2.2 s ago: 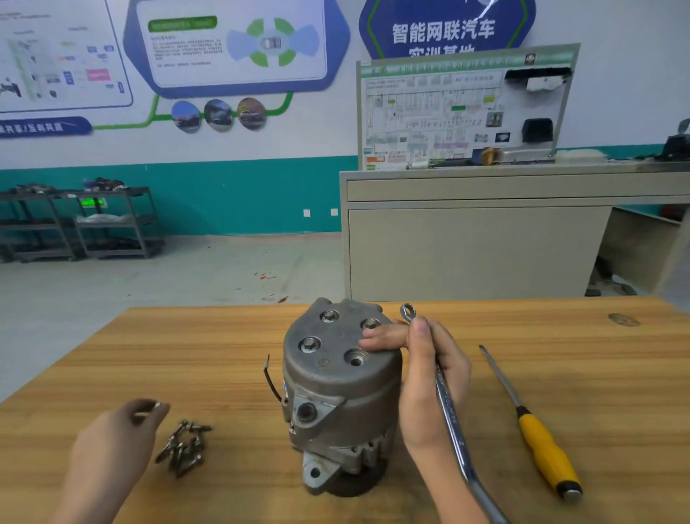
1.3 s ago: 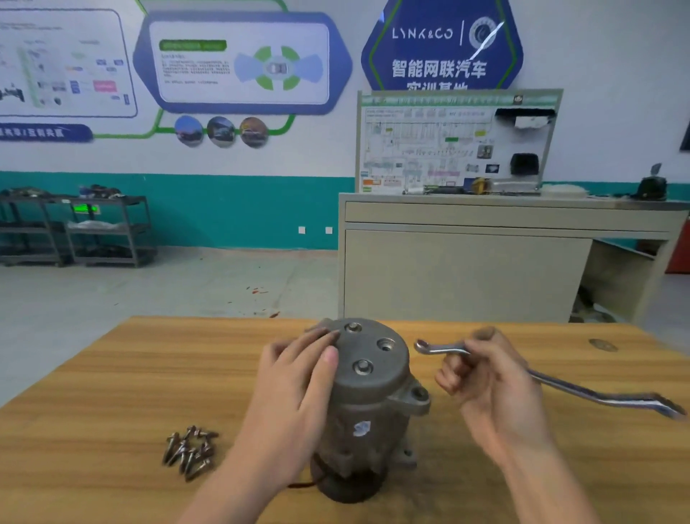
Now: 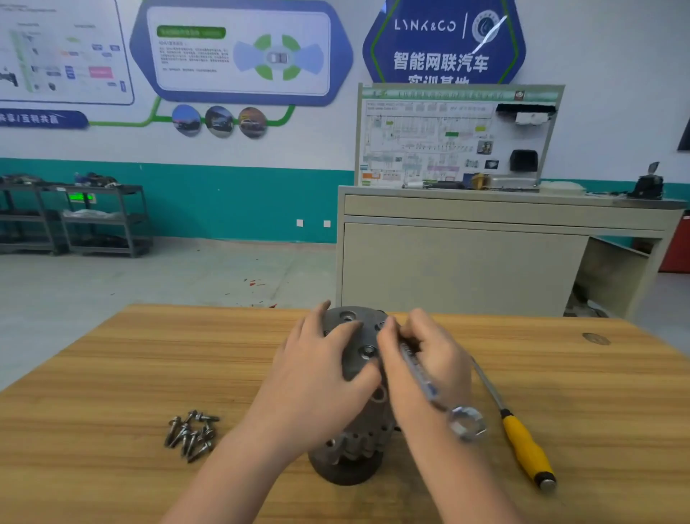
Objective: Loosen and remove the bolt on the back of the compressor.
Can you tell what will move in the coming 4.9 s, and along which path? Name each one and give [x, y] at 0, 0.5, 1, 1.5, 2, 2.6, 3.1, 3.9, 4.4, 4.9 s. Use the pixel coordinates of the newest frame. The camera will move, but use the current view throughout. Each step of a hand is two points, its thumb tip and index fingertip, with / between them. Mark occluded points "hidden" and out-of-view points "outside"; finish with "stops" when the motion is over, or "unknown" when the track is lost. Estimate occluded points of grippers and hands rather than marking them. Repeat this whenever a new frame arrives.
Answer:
silver offset ring wrench: [424, 381] [433, 400] [409, 406] [398, 414] [498, 382] [363, 293] [387, 415] [347, 295] [504, 387] [375, 293]
short steel flange bolt: hidden hidden hidden hidden hidden [371, 335] [374, 342] [387, 342] stops
left hand: [381, 355]/[363, 306] [412, 376]/[389, 308] [394, 375]/[393, 310] [393, 376]/[403, 317] [360, 397]/[397, 324] [368, 391]/[299, 306] [355, 393]/[318, 348] [390, 419]/[339, 329] [387, 425]/[336, 344] [388, 418]/[337, 335]
right hand: [387, 318]/[408, 356] [410, 338]/[393, 337] [391, 348]/[424, 271] [387, 356]/[377, 275] [432, 345]/[392, 333] [353, 286]/[357, 298] [340, 371]/[376, 408] [351, 294]/[356, 295] [431, 317]/[418, 362] [364, 294]/[375, 296]

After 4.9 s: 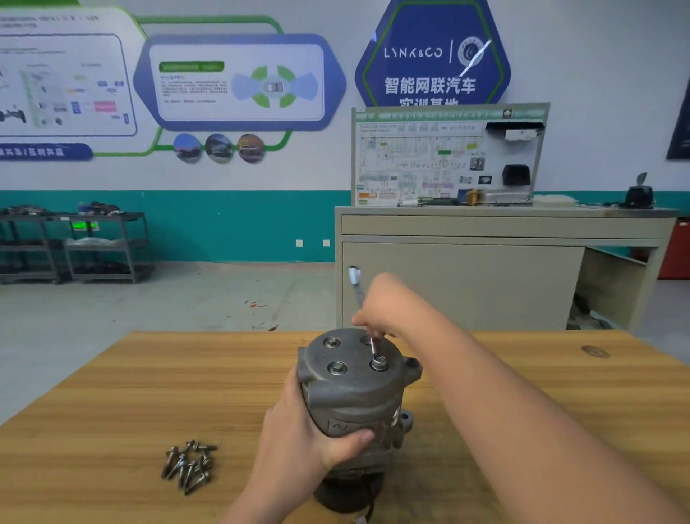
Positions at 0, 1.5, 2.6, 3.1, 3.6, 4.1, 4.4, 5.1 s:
grey metal compressor: [354, 414] [348, 418] [346, 425] [346, 424] [342, 426] [346, 424] stops
silver offset ring wrench: [367, 316] [376, 314] [484, 300] [457, 377] [483, 403] [480, 318] [474, 371] [459, 346]
left hand: [381, 442]/[328, 359] [345, 473]/[306, 389] [357, 487]/[319, 396] [352, 458]/[295, 406] [298, 433]/[303, 403] [335, 468]/[303, 408] [344, 480]/[301, 388] [331, 445]/[303, 391]
right hand: [356, 316]/[366, 319] [377, 315]/[374, 326] [448, 281]/[462, 298] [410, 331]/[431, 381] [414, 345]/[433, 388] [422, 297]/[453, 326] [408, 324]/[430, 368] [418, 328]/[431, 341]

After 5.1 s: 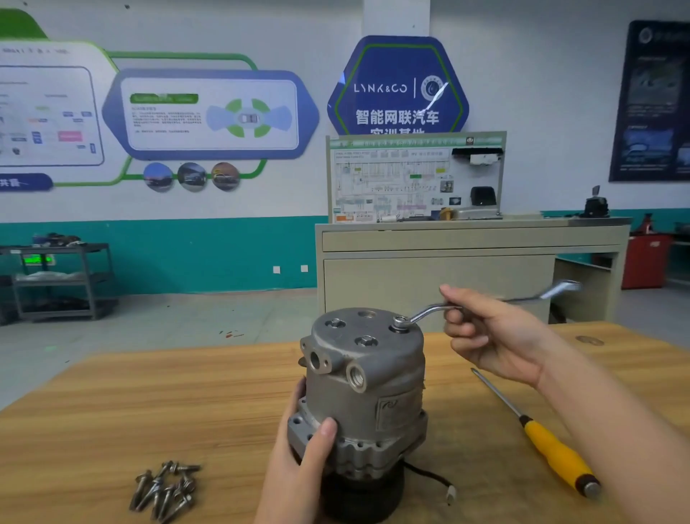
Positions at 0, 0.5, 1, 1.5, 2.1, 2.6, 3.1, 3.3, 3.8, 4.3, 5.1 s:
grey metal compressor: [364, 408] [362, 406] [362, 407] [363, 402] [381, 381] [376, 384] [376, 387] [376, 385] [377, 373] [371, 382] [371, 388]
silver offset ring wrench: [485, 304] [507, 273] [476, 314] [519, 323] [465, 284] [541, 319] [461, 350] [521, 345] [351, 284] [532, 320] [283, 317]
short steel flange bolt: [400, 324] [397, 325] [394, 320] [397, 324] [395, 338] [394, 331] [395, 328] [395, 326] [396, 339] [397, 324] hidden
left hand: [349, 432]/[308, 380] [360, 471]/[315, 381] [372, 477]/[306, 378] [352, 457]/[305, 377] [394, 361]/[325, 299] [402, 363]/[309, 301] [436, 341]/[329, 303] [415, 361]/[333, 303] [393, 354]/[345, 299] [390, 368]/[325, 298] [389, 376]/[327, 323]
right hand: [438, 288]/[451, 305] [439, 246]/[466, 283] [408, 275]/[433, 324] [441, 291]/[462, 327] [428, 264]/[436, 290] [461, 275]/[464, 323] [411, 292]/[433, 339] [436, 302]/[457, 337] [333, 301]/[355, 296] [480, 281]/[444, 329] [296, 315]/[334, 319]

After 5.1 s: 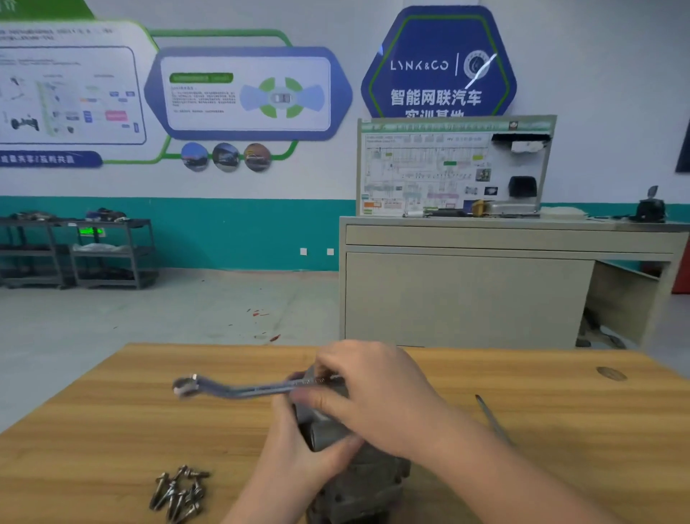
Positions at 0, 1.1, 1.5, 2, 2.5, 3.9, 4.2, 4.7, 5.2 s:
silver offset ring wrench: [270, 388] [385, 466] [413, 336] [379, 480] [354, 330] [321, 488] [480, 377] [460, 355] [444, 359]
short steel flange bolt: hidden hidden [389, 390] [387, 393] [384, 395] hidden [381, 398] [378, 388] [217, 371]
left hand: [370, 439]/[321, 371] [365, 437]/[317, 377] [365, 433]/[320, 374] [369, 421]/[323, 375] [366, 446]/[317, 376] [349, 416]/[316, 376] [362, 446]/[313, 375] [386, 381]/[390, 357] [229, 366]/[236, 366]
right hand: [280, 391]/[319, 386] [325, 427]/[372, 439] [386, 331]/[398, 351] [338, 408]/[370, 428] [342, 334]/[361, 352] [302, 422]/[342, 435] [422, 359]/[421, 370] [404, 344]/[430, 360] [419, 334]/[440, 359]

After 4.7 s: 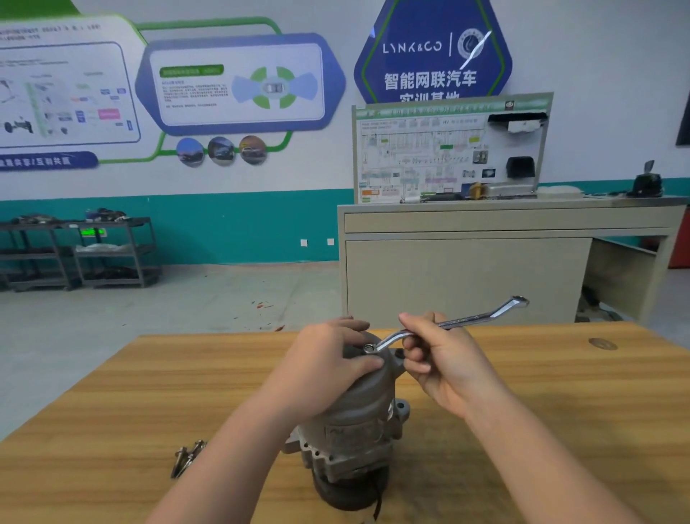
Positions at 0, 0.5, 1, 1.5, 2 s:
silver offset ring wrench: [447, 325] [428, 324] [439, 421] [432, 433] [473, 377]
short steel flange bolt: [369, 351] [225, 343] [183, 411] [145, 474] [145, 474]
left hand: [381, 352]/[384, 330] [236, 345]/[242, 345] [166, 446]/[152, 455] [302, 362]/[321, 343] [397, 365]/[351, 320]
right hand: [396, 318]/[420, 331] [406, 303]/[425, 325] [380, 359]/[393, 398] [377, 374]/[397, 413] [463, 326]/[449, 354]

